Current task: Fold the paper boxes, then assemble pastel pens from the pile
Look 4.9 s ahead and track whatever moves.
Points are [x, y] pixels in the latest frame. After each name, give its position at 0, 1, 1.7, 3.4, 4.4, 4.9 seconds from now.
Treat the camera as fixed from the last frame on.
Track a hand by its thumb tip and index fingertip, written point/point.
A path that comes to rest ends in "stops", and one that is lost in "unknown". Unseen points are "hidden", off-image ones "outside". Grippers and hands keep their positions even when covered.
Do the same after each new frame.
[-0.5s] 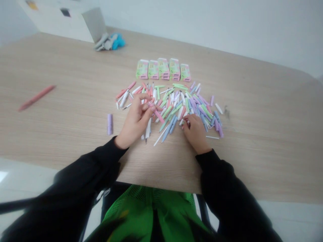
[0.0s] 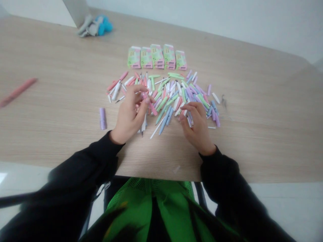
pink pen barrel: [150, 105] [61, 106] [80, 113] stops
assembled coral pen: [18, 92] [18, 92] [13, 91] [13, 89] outside outside
left hand: [151, 100]/[150, 95] [58, 90]/[55, 95] [10, 82]/outside [30, 85]/[28, 90] outside outside
right hand: [184, 118]/[180, 111] [215, 123]/[215, 123] [214, 122]/[214, 122] [216, 124]/[216, 121] [215, 127]/[216, 124] [215, 127]/[215, 125]

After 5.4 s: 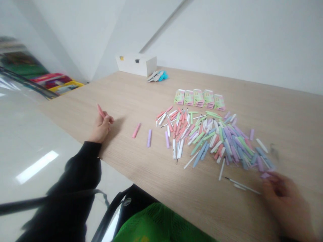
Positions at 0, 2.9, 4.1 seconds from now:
green pen barrel: hidden [197, 103] [198, 131]
right hand: [262, 180]/[266, 175] [195, 108]/[199, 112] [249, 132]/[245, 129]

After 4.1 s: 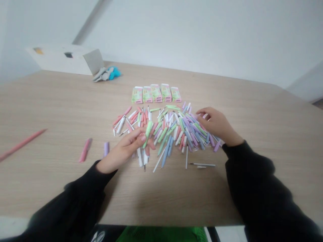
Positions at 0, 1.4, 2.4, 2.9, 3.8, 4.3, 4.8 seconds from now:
green pen barrel: [148, 134] [67, 145] [66, 149] stops
left hand: [148, 138]/[154, 140] [74, 144]/[58, 136] [144, 145]/[136, 165] [144, 149]/[144, 148] [149, 158]/[147, 142] [150, 157]/[147, 141] [146, 150]/[145, 144]
right hand: [198, 118]/[196, 116] [219, 142]/[217, 139] [208, 148]/[206, 146] [182, 149]/[177, 146] [149, 144]/[148, 145] [150, 140]/[150, 144] [150, 144]/[147, 149]

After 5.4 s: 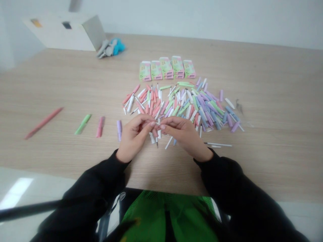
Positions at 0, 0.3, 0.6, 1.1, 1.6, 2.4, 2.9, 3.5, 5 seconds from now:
white pen refill: [219, 144] [219, 144] [219, 144] [219, 144] [219, 144] [219, 144] [219, 144] [219, 144] [205, 150]
tiny metal spring: [158, 125] [157, 125] [157, 125] [155, 125] [156, 124] [159, 125] [166, 129] [172, 137] [174, 141]
left hand: [158, 123]/[156, 123] [158, 122]/[154, 123] [156, 121]/[153, 123] [158, 118]/[153, 128] [158, 119]/[153, 127] [158, 127]/[159, 125] [163, 132]/[170, 131] [172, 137]/[170, 137] [174, 140]/[175, 142]
right hand: [158, 127]/[160, 127] [158, 128]/[159, 128] [160, 128]/[160, 130] [159, 129]/[157, 131] [159, 129]/[156, 131] [160, 123]/[156, 124] [174, 110]/[157, 125] [231, 145]/[224, 143] [219, 152]/[216, 151]

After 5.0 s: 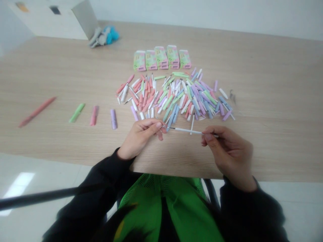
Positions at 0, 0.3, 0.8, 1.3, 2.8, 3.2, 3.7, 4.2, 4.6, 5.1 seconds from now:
white pen refill: [192, 132] [190, 133] [185, 134] [184, 130] [176, 137] [174, 136] [168, 135] [168, 139] [171, 138] [174, 132]
tiny metal spring: [165, 126] [165, 127] [163, 128] [164, 128] [165, 133] [164, 135] [163, 135] [162, 139] [157, 133] [162, 134]
left hand: [164, 124]/[166, 127] [164, 125]/[166, 129] [164, 125]/[164, 134] [165, 129]/[167, 128] [167, 135]/[167, 133] [165, 138]/[165, 138] [164, 136]/[162, 141] [163, 138]/[158, 145] [157, 133]/[155, 138] [161, 134]/[160, 139]
right hand: [205, 134]/[202, 133] [201, 137]/[198, 136] [180, 133]/[173, 134] [186, 127]/[179, 130] [179, 141]/[170, 140] [181, 141]/[169, 140] [168, 138]/[163, 143] [168, 143]/[165, 149] [170, 140]/[168, 146] [157, 138]/[160, 137]

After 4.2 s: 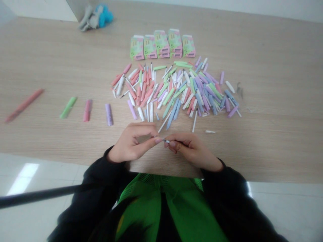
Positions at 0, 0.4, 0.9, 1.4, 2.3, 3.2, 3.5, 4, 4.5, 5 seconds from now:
white pen refill: [169, 142] [172, 142] [176, 135] [184, 133] [234, 122] [231, 125] stops
short white pen plunger: [210, 132] [210, 132] [210, 132] [210, 132] [210, 132] [206, 130] [195, 125] [179, 119] [176, 125] [176, 124]
tiny metal spring: [162, 139] [156, 132] [161, 133] [158, 129] [158, 125] [160, 128] [156, 120] [164, 125] [167, 127] [168, 126]
left hand: [162, 138]/[158, 145] [156, 132]/[154, 138] [161, 134]/[159, 138] [158, 129]/[155, 136] [157, 125]/[152, 134] [158, 128]/[161, 134] [155, 125]/[157, 119] [161, 127]/[165, 123] [166, 129]/[169, 121] [167, 129]/[170, 122]
right hand: [169, 143]/[165, 149] [170, 139]/[168, 146] [157, 139]/[159, 135] [168, 132]/[171, 136] [223, 121]/[222, 115] [209, 131]/[206, 132] [201, 128]/[195, 124] [180, 118]/[174, 116] [178, 123]/[178, 121] [177, 123]/[179, 121]

